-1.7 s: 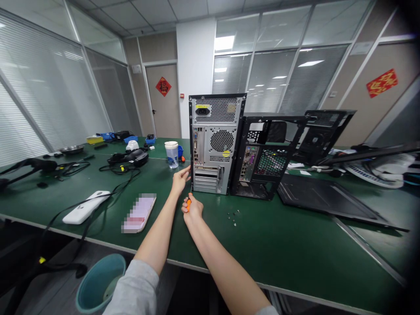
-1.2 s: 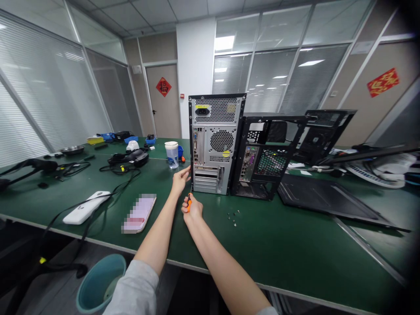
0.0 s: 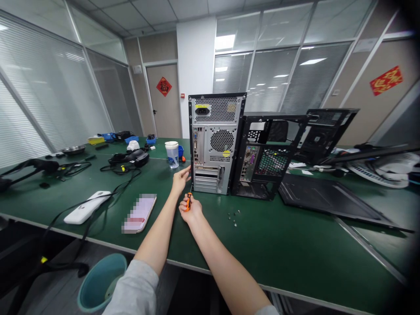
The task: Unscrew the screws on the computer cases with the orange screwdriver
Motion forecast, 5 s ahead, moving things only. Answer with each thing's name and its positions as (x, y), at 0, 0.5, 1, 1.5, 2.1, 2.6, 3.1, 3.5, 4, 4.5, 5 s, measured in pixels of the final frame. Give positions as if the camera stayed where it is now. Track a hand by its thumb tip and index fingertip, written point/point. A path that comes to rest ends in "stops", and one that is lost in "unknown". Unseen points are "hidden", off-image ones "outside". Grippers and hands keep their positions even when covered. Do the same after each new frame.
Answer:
orange and black screwdriver: (188, 200) (189, 200) (190, 200) (191, 199) (200, 204) (238, 224) (259, 212) (253, 204) (255, 205) (257, 199) (255, 195)
small silver screw: hidden hidden hidden hidden hidden hidden hidden hidden hidden (229, 197) (226, 180)
left hand: (191, 172)/(191, 166) (191, 172)/(191, 166) (191, 172)/(191, 166) (191, 171)/(191, 166) (189, 169)/(190, 166) (194, 170)/(194, 166) (229, 212)/(231, 210) (232, 219)/(235, 217) (232, 221)/(233, 220) (229, 197)/(228, 197) (225, 181)/(223, 181)
right hand: (190, 196)/(187, 195) (189, 196)/(189, 195) (189, 195)/(192, 195) (190, 195)/(191, 193) (200, 199)/(197, 197) (238, 226)/(232, 223) (261, 215)/(261, 216) (255, 206)/(256, 208) (256, 207)/(256, 207) (258, 202)/(259, 202) (258, 200)/(255, 196)

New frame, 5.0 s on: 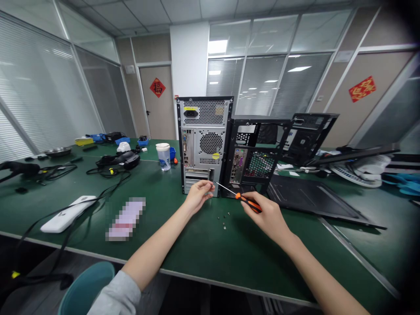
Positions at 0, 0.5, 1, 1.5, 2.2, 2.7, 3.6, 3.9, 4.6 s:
orange and black screwdriver: (241, 198) (238, 201) (238, 201) (233, 200) (237, 176) (235, 154) (233, 152) (232, 151) (234, 142)
small silver screw: (214, 183) (210, 183) (212, 186) (209, 183) (222, 155) (228, 126) (228, 122) stops
left hand: (212, 185)/(211, 184) (208, 182)/(208, 183) (211, 183)/(209, 184) (210, 180)/(208, 182) (197, 172)/(197, 171) (186, 174)/(182, 164) (189, 178)/(181, 167) stops
right hand: (244, 203)/(242, 199) (241, 207)/(239, 201) (241, 206)/(238, 202) (235, 205)/(231, 197) (237, 181)/(235, 179) (230, 144)/(230, 150) (230, 144)/(229, 149) (229, 143)/(229, 148) (231, 130)/(229, 139)

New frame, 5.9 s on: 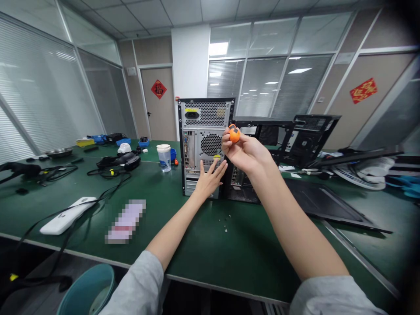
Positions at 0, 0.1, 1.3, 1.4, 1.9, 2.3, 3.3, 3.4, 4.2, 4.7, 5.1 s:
right hand: (228, 129)/(230, 129) (227, 130)/(230, 128) (227, 121)/(236, 125) (228, 122)/(237, 125) (229, 134)/(233, 127) (231, 130)/(239, 130) (231, 130)/(235, 124) (231, 130)/(234, 124) (237, 126)/(235, 123) (230, 124)/(239, 128) (232, 129)/(236, 128)

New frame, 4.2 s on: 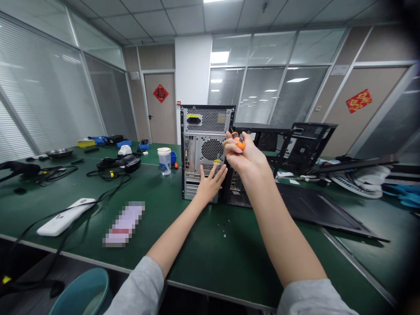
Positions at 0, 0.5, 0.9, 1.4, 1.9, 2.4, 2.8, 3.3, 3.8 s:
right hand: (238, 133)/(235, 130) (231, 130)/(240, 135) (233, 135)/(237, 134) (230, 138)/(232, 132) (233, 138)/(236, 139) (232, 137)/(236, 139) (233, 137)/(235, 136) (231, 138)/(229, 134) (229, 142)/(232, 132)

